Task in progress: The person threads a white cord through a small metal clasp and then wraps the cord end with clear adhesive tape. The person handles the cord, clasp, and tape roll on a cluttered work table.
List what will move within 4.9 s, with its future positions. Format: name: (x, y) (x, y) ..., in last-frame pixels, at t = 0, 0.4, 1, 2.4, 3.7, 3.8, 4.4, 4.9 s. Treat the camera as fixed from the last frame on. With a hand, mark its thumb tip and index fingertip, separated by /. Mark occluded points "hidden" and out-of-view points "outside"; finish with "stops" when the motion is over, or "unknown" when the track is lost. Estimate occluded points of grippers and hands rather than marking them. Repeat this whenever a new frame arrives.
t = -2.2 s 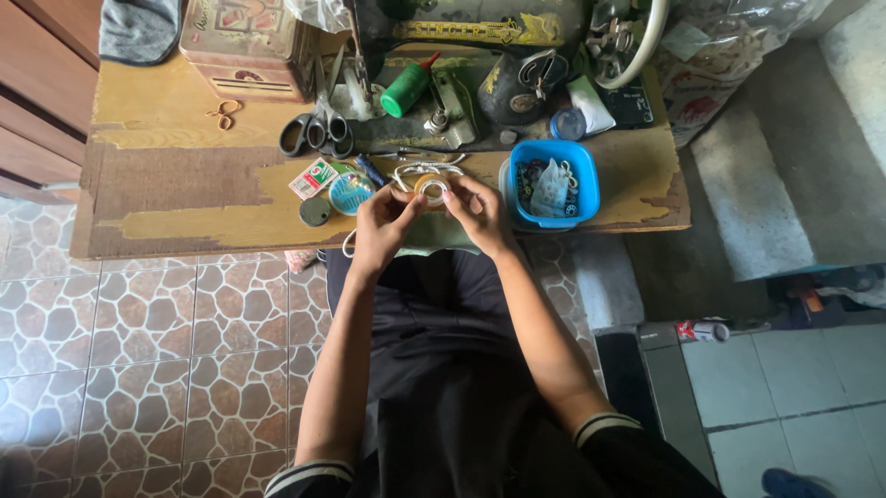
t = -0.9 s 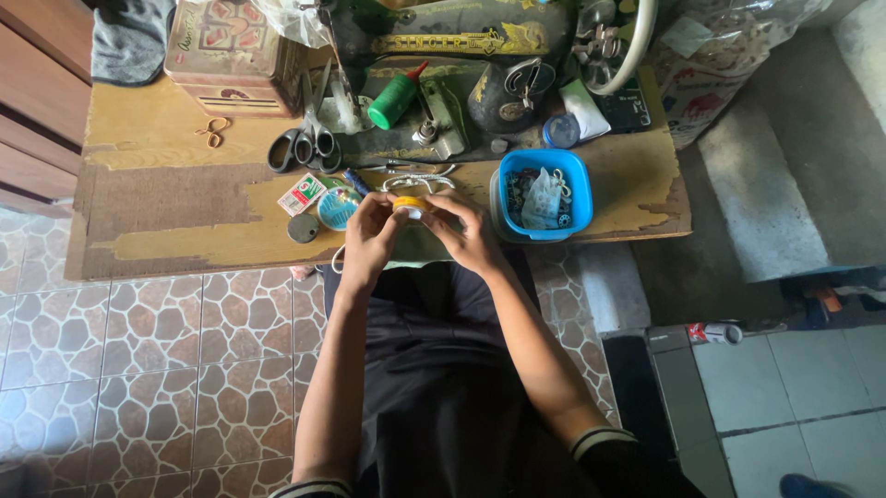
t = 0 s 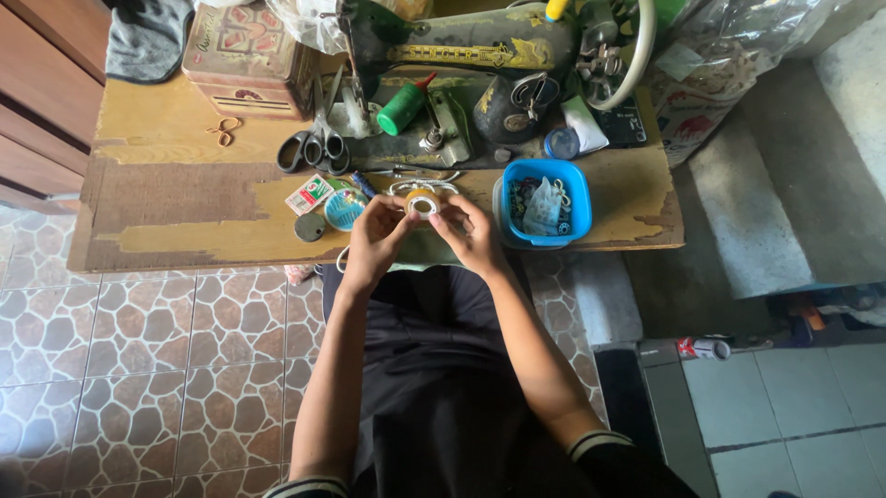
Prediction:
left hand: (414, 216)/(410, 206) (415, 218)/(411, 210) (414, 220)/(406, 192) (416, 221)/(409, 201) (403, 211)/(398, 205) (402, 214)/(401, 204) (407, 219)/(396, 195) (407, 216)/(402, 199)
right hand: (434, 221)/(436, 203) (437, 214)/(437, 196) (430, 220)/(437, 184) (433, 218)/(432, 191) (430, 218)/(429, 199) (434, 218)/(429, 199) (426, 229)/(423, 211) (422, 233)/(429, 190)

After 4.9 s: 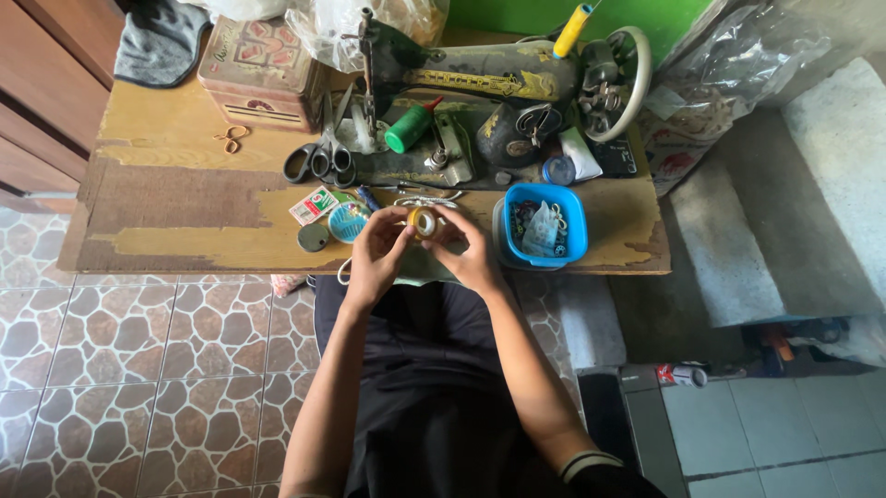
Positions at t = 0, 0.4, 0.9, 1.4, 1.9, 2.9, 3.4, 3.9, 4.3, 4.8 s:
left hand: (411, 231)/(408, 213) (414, 234)/(414, 214) (420, 245)/(411, 205) (425, 246)/(411, 203) (425, 241)/(413, 215) (420, 238)/(413, 211) (416, 232)/(414, 212) (414, 229)/(416, 216) (414, 230)/(414, 226) (415, 230)/(409, 231)
right hand: (425, 247)/(434, 206) (426, 251)/(442, 218) (430, 249)/(438, 219) (430, 245)/(429, 235) (424, 253)/(423, 214) (423, 249)/(424, 210) (420, 246)/(426, 206) (424, 244)/(433, 207) stops

